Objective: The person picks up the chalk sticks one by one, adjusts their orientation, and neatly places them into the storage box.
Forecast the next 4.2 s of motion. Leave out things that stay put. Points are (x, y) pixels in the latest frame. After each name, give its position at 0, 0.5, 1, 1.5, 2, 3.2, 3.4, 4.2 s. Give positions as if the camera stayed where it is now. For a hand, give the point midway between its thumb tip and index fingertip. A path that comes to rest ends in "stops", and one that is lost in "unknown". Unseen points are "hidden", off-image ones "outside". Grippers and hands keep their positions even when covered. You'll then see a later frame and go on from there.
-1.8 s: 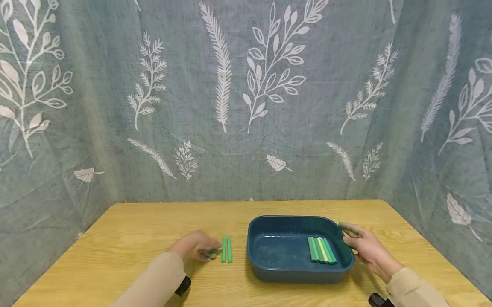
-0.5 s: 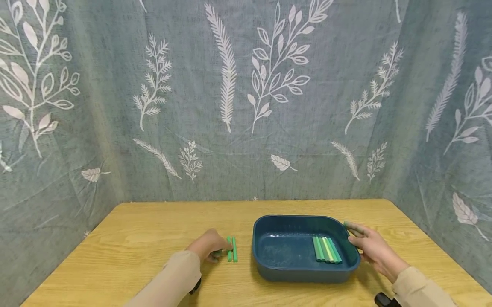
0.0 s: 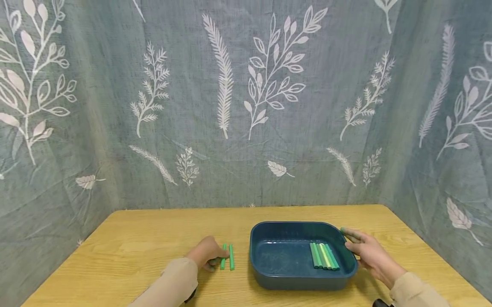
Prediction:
green chalk stick: (224, 258) (217, 252) (224, 247) (249, 232) (275, 221) (309, 249) stops
left hand: (215, 249) (210, 248) (218, 245) (242, 229) (268, 217) (300, 244) stops

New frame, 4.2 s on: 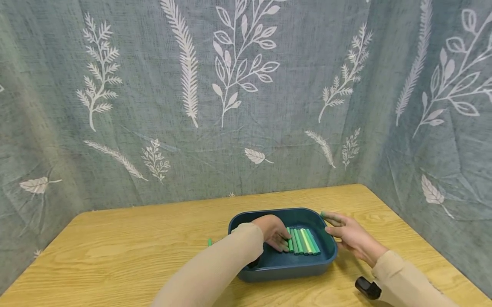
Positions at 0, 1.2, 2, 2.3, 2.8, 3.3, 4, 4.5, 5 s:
green chalk stick: (210, 243) (210, 243) (210, 243) (210, 243) (210, 243) (210, 243) (209, 255) (206, 258) (200, 259)
left hand: (279, 236) (253, 207) (211, 228) (200, 235) (193, 241) (192, 248) (197, 248) (199, 250) (195, 251)

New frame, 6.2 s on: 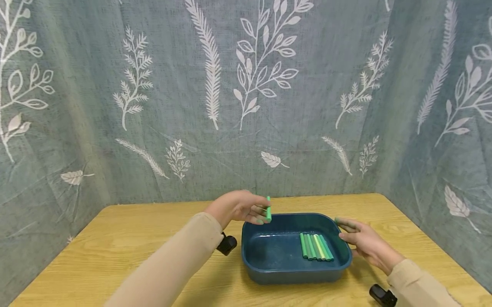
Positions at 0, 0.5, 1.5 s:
green chalk stick: (268, 209) (297, 219) (300, 245)
left hand: (260, 205) (288, 212) (289, 239)

